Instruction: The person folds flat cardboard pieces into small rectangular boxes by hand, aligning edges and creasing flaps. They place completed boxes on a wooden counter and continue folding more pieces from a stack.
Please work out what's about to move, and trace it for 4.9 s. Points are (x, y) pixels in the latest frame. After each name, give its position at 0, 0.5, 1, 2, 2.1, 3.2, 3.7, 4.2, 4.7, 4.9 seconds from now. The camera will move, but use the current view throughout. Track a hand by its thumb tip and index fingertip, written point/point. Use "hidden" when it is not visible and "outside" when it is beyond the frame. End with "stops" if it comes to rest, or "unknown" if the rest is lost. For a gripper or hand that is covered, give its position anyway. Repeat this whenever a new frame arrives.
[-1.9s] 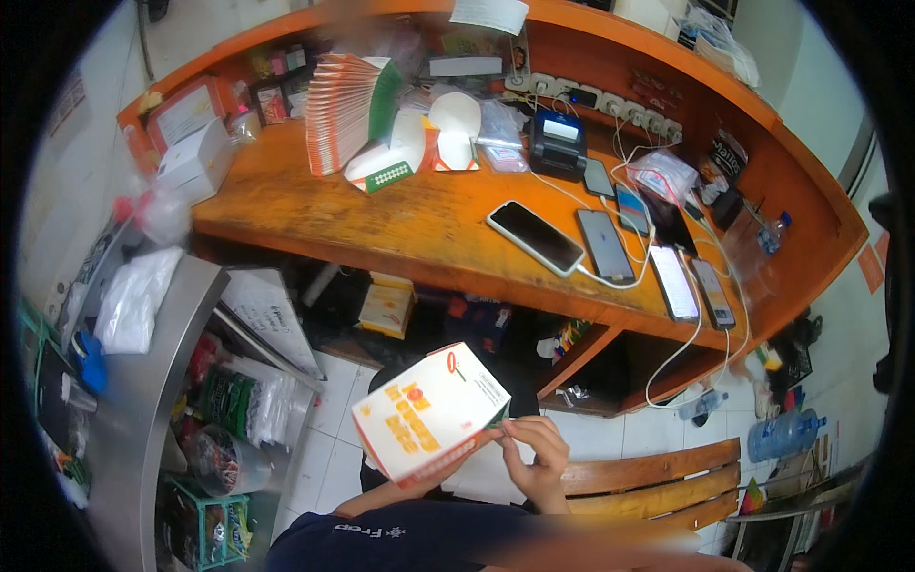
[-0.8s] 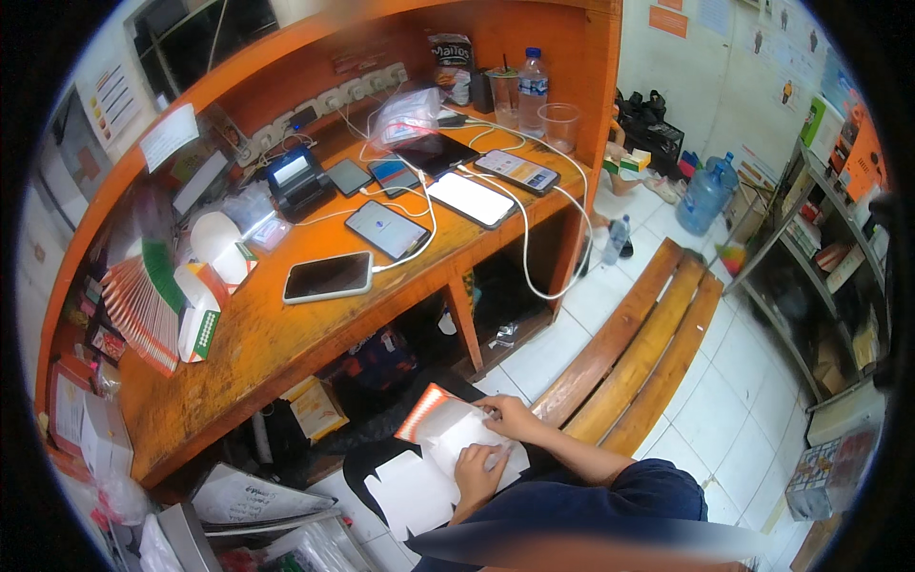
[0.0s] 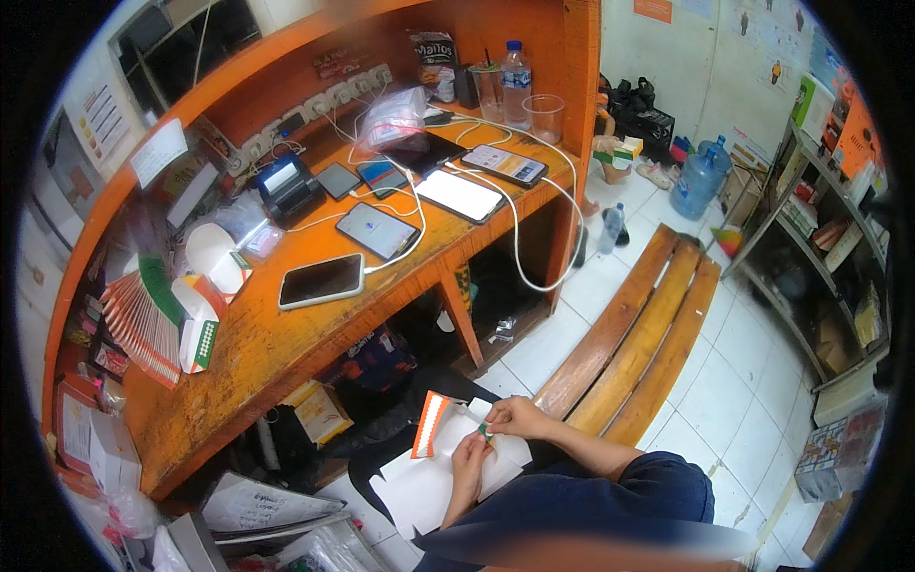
printed cardboard food box: (460, 433) (453, 430) (460, 460) (288, 283) (282, 275) (265, 265) stops
printed cardboard food box: (419, 490) (419, 490) (419, 490) (419, 490) (419, 490) (419, 490) (454, 474) (431, 481) (427, 394) (479, 423)
left hand: (483, 438)/(483, 431) (484, 441)/(480, 436) (430, 464)/(394, 461) outside/(443, 562) outside outside/(473, 569) (437, 470)/(408, 455) (386, 495)/(379, 488) (445, 456)/(425, 444) (454, 460)/(454, 450)
right hand: (488, 430)/(489, 423) (482, 433)/(478, 429) (496, 442)/(493, 434) (328, 296)/(321, 265) (327, 307)/(320, 270) (463, 449)/(443, 426) (475, 435)/(450, 418) (461, 437)/(459, 424) (472, 438)/(460, 401) (477, 477)/(461, 458)

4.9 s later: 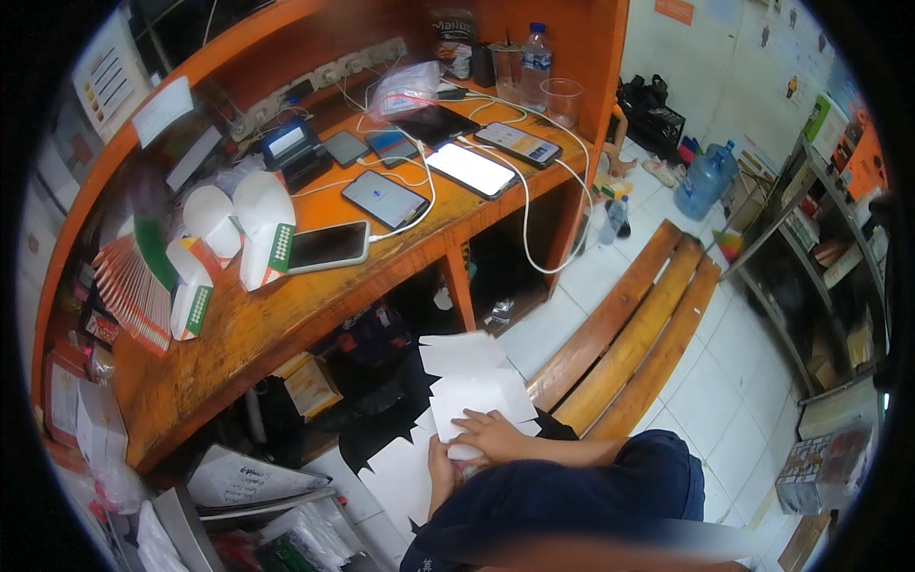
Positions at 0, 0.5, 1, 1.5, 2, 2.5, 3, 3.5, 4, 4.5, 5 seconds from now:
printed cardboard food box: (476, 403) (496, 388) (507, 383) (444, 398) (471, 412) (498, 383) (467, 419) (441, 412) (460, 407) (451, 403) (447, 429)
left hand: (447, 440)/(447, 430) (452, 437)/(455, 431) (463, 439)/(463, 430) (438, 437)/(422, 421) (427, 422)/(427, 420) (464, 435)/(447, 417) (433, 446)/(427, 438) (434, 443)/(428, 439) (429, 450)/(418, 421) (416, 436)/(414, 416) (405, 468)/(410, 427)
right hand: (469, 459)/(454, 438) (460, 428)/(462, 428) (467, 420)/(463, 419) (452, 447)/(448, 430) (453, 418)/(452, 406) (461, 416)/(462, 404) (453, 446)/(453, 438) (448, 422)/(443, 412) (432, 429)/(425, 418) (425, 427)/(419, 418) (418, 464)/(409, 437)

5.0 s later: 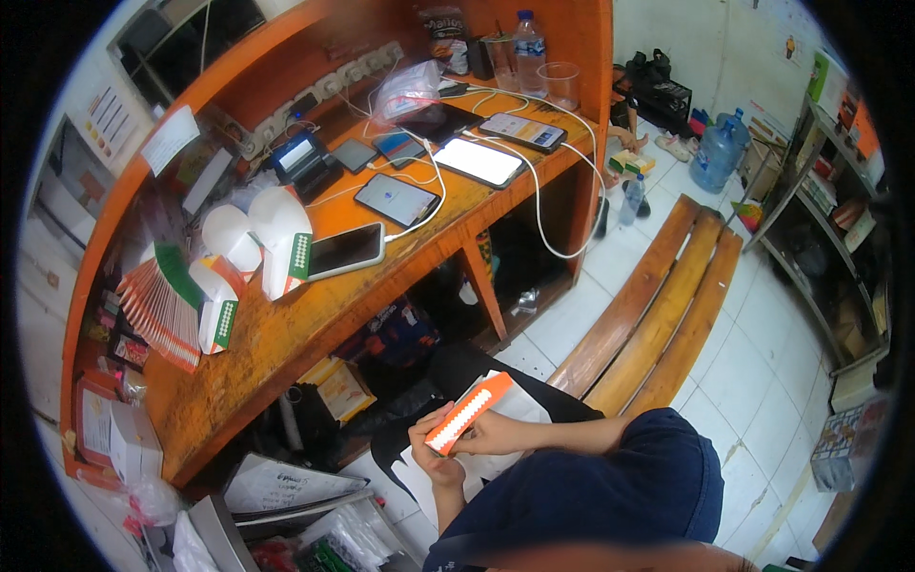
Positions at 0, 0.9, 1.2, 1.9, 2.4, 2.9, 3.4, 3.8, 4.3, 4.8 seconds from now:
printed cardboard food box: (472, 419) (428, 415) (444, 433) (402, 399) (393, 444) (422, 450) (463, 420) (489, 437) (510, 411) (498, 425)
left hand: (432, 460)/(438, 420) (395, 428)/(396, 405) (427, 419)/(423, 417) (360, 445)/(357, 426) (416, 426)/(396, 423) (447, 419)/(435, 411) (521, 432)/(515, 436) (525, 436)/(522, 428) (532, 452)/(516, 436) (501, 421)/(496, 412)
right hand: (446, 457)/(438, 431) (443, 429)/(436, 419) (447, 403)/(443, 398) (453, 417)/(440, 389) (448, 416)/(445, 409) (458, 417)/(454, 404) (513, 413)/(506, 395) (522, 424)/(525, 416) (527, 404)/(525, 389) (519, 378)/(505, 379)

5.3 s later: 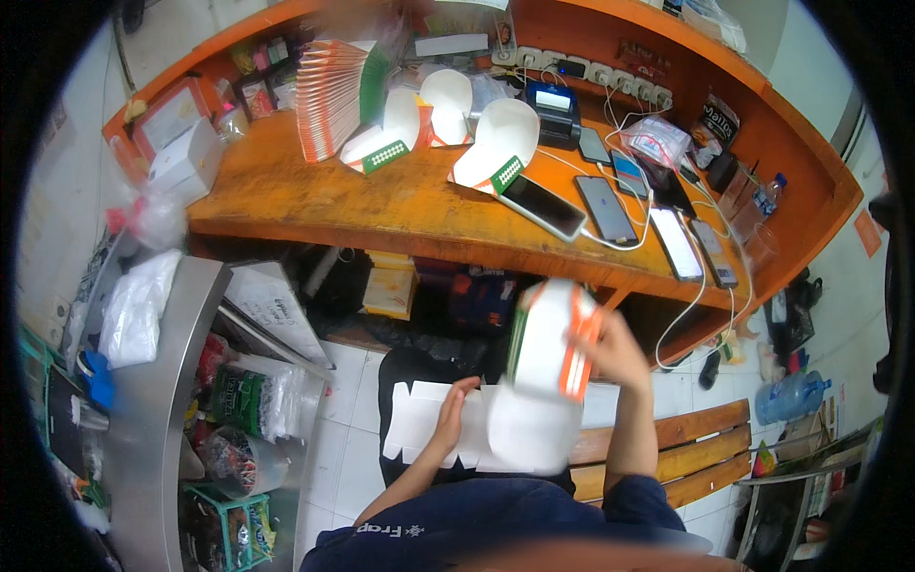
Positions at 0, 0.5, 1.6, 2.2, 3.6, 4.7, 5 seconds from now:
printed cardboard food box: (543, 379) (480, 104) stops
printed cardboard food box: (465, 426) (485, 443) (555, 373) (555, 407) (583, 446) (618, 415) (639, 427)
left hand: (469, 393)/(479, 384) (468, 417)/(463, 398) (510, 413)/(509, 397) (505, 431)/(506, 433) (527, 414)/(530, 408) (524, 410)/(523, 405) (519, 418)/(526, 403)
right hand: (571, 330)/(572, 334) (505, 389)/(509, 358) (510, 451)/(527, 410) (515, 439)/(511, 435) (545, 419)/(546, 411) (544, 420)/(547, 411) (540, 416)/(546, 402)

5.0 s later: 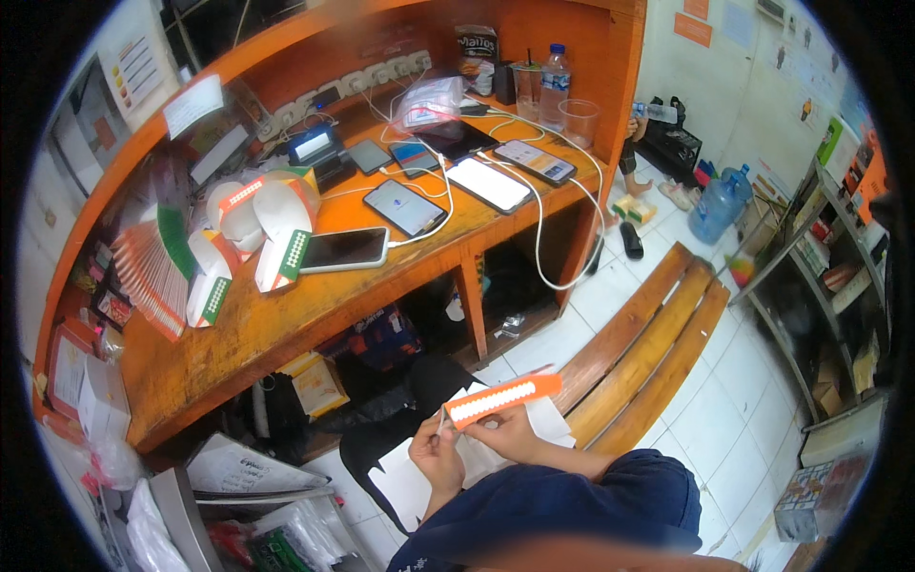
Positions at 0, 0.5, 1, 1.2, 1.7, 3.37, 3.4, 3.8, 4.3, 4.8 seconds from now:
printed cardboard food box: (497, 410) (498, 400) (471, 409) (460, 423) (435, 408) (395, 424) (398, 420) (426, 448) (445, 412) (457, 413)
left hand: (448, 436)/(447, 419) (456, 426)/(449, 405) (441, 446)/(443, 413) (424, 442)/(419, 429) (402, 431)/(407, 410) (415, 422)/(415, 411) (418, 422)/(414, 411) (447, 432)/(418, 410) (487, 437)/(469, 406) (474, 431)/(479, 431)
right hand: (461, 424)/(458, 409) (467, 415)/(464, 399) (446, 441)/(440, 428) (461, 405)/(468, 388) (453, 428)/(454, 421) (457, 422)/(450, 411) (458, 419)/(452, 409) (454, 413)/(454, 407) (469, 396)/(476, 388) (491, 421)/(485, 397)

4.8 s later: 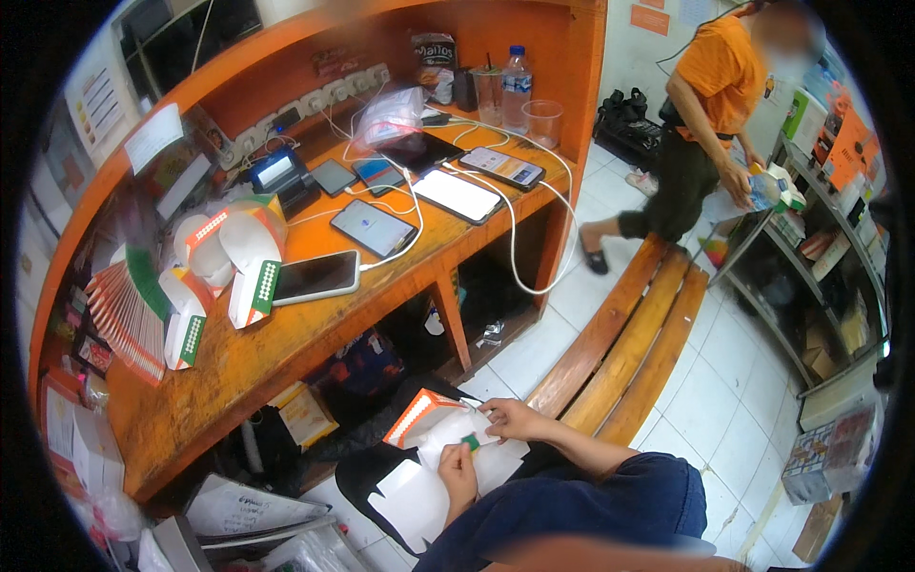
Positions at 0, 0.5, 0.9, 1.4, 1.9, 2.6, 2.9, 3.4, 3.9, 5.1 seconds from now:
printed cardboard food box: (450, 432) (458, 453) (455, 446) (458, 453) (457, 460) (191, 273) stops
flat white cardboard box blank: (413, 500) (413, 500) (413, 500) (413, 500) (413, 500) (413, 500) (441, 484) (429, 497) (405, 419) (456, 412)
left hand: (469, 446)/(474, 446) (478, 444)/(472, 436) (490, 448)/(480, 436) (461, 462)/(432, 444) (426, 458)/(446, 447) (413, 470)/(388, 462) (415, 482)/(399, 471) (404, 492)/(403, 489) (458, 447)/(395, 449) (460, 451)/(466, 447)
right hand: (485, 434)/(476, 411) (480, 431)/(480, 427) (482, 438)/(482, 431) (472, 412)/(459, 414) (439, 452)/(450, 443) (341, 366)/(332, 355) (458, 435)/(429, 411) (450, 441)/(445, 432) (478, 389)/(472, 375) (480, 458)/(473, 444)

